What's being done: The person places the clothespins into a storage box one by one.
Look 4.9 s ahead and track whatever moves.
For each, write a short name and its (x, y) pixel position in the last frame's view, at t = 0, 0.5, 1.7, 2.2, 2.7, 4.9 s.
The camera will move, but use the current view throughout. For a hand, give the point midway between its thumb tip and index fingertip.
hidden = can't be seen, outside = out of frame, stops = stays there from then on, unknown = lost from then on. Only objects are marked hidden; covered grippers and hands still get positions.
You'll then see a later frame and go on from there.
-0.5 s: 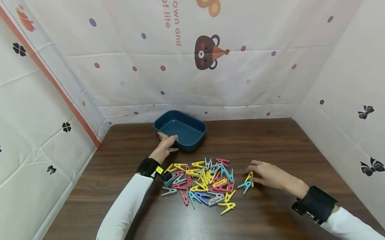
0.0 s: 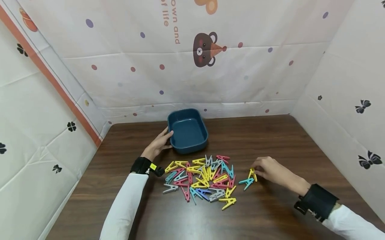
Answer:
dark blue storage box: (188, 131) (192, 129) (195, 126) stops
yellow clothespin: (253, 175) (248, 169) (214, 100) (205, 116) (199, 128) (200, 123)
teal clothespin: (247, 183) (247, 183) (247, 183) hidden hidden (244, 161)
right hand: (254, 173) (248, 171) (216, 99) (200, 121) (201, 126) (247, 163)

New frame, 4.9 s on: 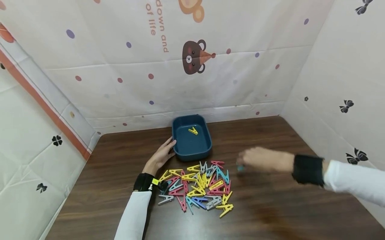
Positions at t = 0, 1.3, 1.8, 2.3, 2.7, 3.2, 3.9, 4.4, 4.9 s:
teal clothespin: (241, 167) hidden (199, 130) stops
yellow clothespin: (226, 209) (226, 209) (226, 209) (226, 209) (222, 208) (209, 167) (195, 124) (195, 131) (195, 133)
left hand: (174, 139) (178, 140) (178, 140) (178, 141) (178, 141) (179, 141) (179, 143) stops
right hand: (244, 169) (196, 124) (214, 113) (229, 210) (227, 209) unknown

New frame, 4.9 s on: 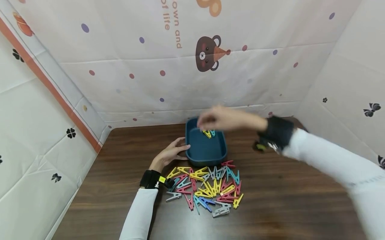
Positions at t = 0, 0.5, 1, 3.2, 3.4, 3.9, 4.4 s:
gray clothespin: (221, 212) (221, 215) (223, 209) (209, 129) stops
red clothespin: (238, 189) (238, 189) (238, 189) (238, 189) (247, 183) (241, 178) (239, 176)
right hand: (202, 132) (224, 220) (225, 209) (251, 199) (253, 194) (249, 188) (245, 188)

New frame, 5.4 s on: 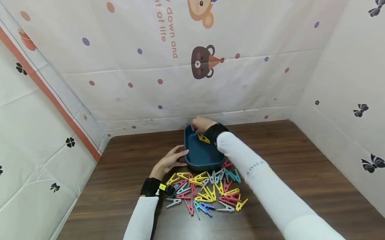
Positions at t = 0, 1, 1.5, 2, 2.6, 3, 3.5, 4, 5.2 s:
teal clothespin: (235, 177) (235, 177) (230, 174) (233, 176) (233, 154) (201, 119) (201, 128) (201, 138) (201, 138)
red clothespin: (227, 164) (227, 164) (227, 164) (227, 164) (227, 164) (227, 164) (227, 164) (227, 164) (206, 109)
right hand: (196, 133) (239, 190) (240, 190) (237, 183) (236, 160) (201, 123) (201, 134) (223, 131) (208, 115)

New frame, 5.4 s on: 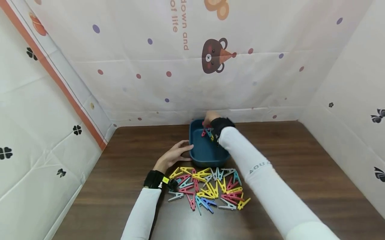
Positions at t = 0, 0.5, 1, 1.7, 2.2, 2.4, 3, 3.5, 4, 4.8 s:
red clothespin: (205, 124) (203, 134) stops
yellow clothespin: (235, 191) (235, 191) (233, 184) (232, 174) (212, 110) (207, 128) (207, 132) stops
yellow clothespin: (243, 203) (243, 203) (243, 203) (243, 203) (243, 203) (243, 203) (243, 203) (243, 203) (240, 201) (234, 159)
right hand: (208, 126) (209, 119) (237, 194) (234, 173) (218, 111) (213, 126) (213, 132) (254, 210) (251, 209) (243, 165)

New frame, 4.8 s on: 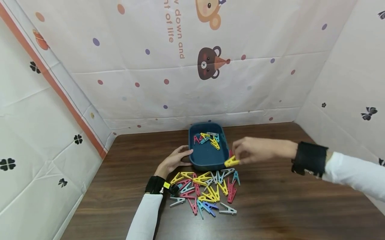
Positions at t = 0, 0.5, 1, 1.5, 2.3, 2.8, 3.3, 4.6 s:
yellow clothespin: (232, 161) (207, 121) (201, 135) (196, 136) stops
gray clothespin: (229, 210) (229, 210) (229, 210) (229, 210) (227, 204) (214, 130) (204, 131) (209, 135)
right hand: (241, 167) (213, 126) (207, 137) (222, 156) (232, 209) (220, 139) (209, 130) (236, 204)

